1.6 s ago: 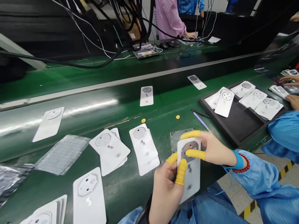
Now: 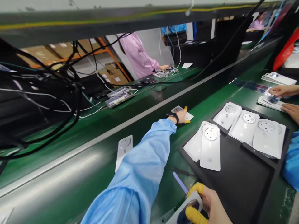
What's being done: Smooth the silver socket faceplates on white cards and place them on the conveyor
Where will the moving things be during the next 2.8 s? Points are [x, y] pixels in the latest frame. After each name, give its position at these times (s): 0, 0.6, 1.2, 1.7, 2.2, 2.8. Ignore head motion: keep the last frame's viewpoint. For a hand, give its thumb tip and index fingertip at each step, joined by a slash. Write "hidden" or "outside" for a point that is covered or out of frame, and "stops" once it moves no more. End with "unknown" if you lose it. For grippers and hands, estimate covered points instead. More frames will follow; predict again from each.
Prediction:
white card with silver faceplate: [186, 213] [185, 210] [184, 198] outside outside outside
white card with silver faceplate: [182, 113] [77, 204] outside outside stops
purple tweezers: [180, 182] [180, 182] [181, 186] [181, 189] outside outside
left hand: [190, 119]/[190, 114] outside/[85, 213] outside outside outside outside
right hand: [181, 223]/[187, 207] [198, 201]/[199, 180] [194, 200]/[197, 177] [179, 199]/[182, 184] outside outside

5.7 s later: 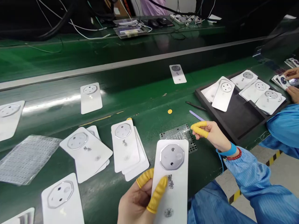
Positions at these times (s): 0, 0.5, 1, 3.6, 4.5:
white card with silver faceplate: [171, 184] [160, 166] [155, 162] [141, 172] [81, 216]
white card with silver faceplate: [178, 73] [178, 73] [178, 73] hidden [68, 156]
clear sheet of black dot stickers: [179, 138] [183, 141] [182, 141] [178, 147] [178, 147]
left hand: [172, 173]/[164, 166] [159, 161]/[151, 155] [150, 158]/[146, 152] [133, 169]/[142, 160] [73, 221]/[71, 209]
right hand: [193, 129]/[191, 130] [184, 134]/[179, 131] [185, 130]/[181, 129] unknown

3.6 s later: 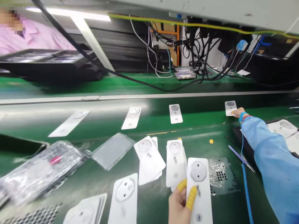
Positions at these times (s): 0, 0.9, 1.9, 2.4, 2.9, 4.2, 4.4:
white card with silver faceplate: [199, 192] [156, 215] [222, 195] [222, 195] [218, 197] [232, 220] [236, 223]
clear sheet of black dot stickers: [223, 176] [223, 176] [219, 172] [219, 170] [227, 167] [229, 165] [229, 165]
left hand: [197, 186]/[194, 180] [153, 217]/[148, 205] [223, 189]/[221, 188] [221, 189]/[221, 185] [218, 192]/[218, 192] outside/[216, 214] outside/[217, 209]

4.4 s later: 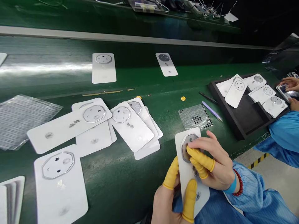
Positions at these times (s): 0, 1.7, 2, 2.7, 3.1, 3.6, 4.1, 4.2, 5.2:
white card with silver faceplate: [192, 170] [195, 179] [196, 179] [201, 180] [197, 178] [195, 176] [197, 175] [197, 177] [181, 150]
right hand: [198, 158]/[186, 157] [205, 175]/[188, 161] [201, 179]/[187, 162] [195, 159]/[194, 144] [194, 164]/[191, 143] [191, 161]/[189, 147] [195, 160]/[190, 161] [197, 159]/[189, 159] [185, 135]/[181, 129]

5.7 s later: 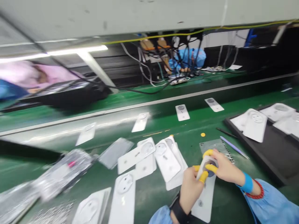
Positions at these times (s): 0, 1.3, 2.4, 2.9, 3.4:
white card with silver faceplate: [206, 185] [208, 195] [200, 180] [204, 199] outside
white card with silver faceplate: [214, 105] [214, 105] hidden [172, 145] [169, 154]
left hand: [209, 173]/[207, 173] [211, 182]/[211, 188] [188, 162]/[194, 162] unknown
right hand: [208, 167]/[203, 161] [211, 173]/[205, 169] unknown

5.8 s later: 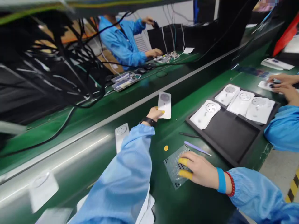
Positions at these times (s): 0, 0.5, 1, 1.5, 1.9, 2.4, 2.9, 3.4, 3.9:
white card with silver faceplate: [164, 105] [157, 192] [159, 207] [159, 207] [159, 207] [154, 212] outside outside outside
clear sheet of black dot stickers: [179, 166] [185, 174] [183, 208] [186, 195] [187, 192] [189, 200] [172, 198] stops
left hand: [166, 107]/[164, 107] [151, 198]/[165, 188] [175, 204]/[174, 193] [170, 212]/[173, 208] [168, 215]/[172, 208] [164, 211]/[160, 192] outside/[160, 201] outside/[158, 208] outside/[158, 203]
right hand: [178, 177]/[177, 166] [189, 183]/[180, 181] [170, 206]/[168, 203] [174, 211]/[168, 206] [170, 208]/[175, 203] [178, 186]/[177, 186] [166, 193]/[166, 193] [165, 213]/[149, 219] [170, 223]/[161, 214]

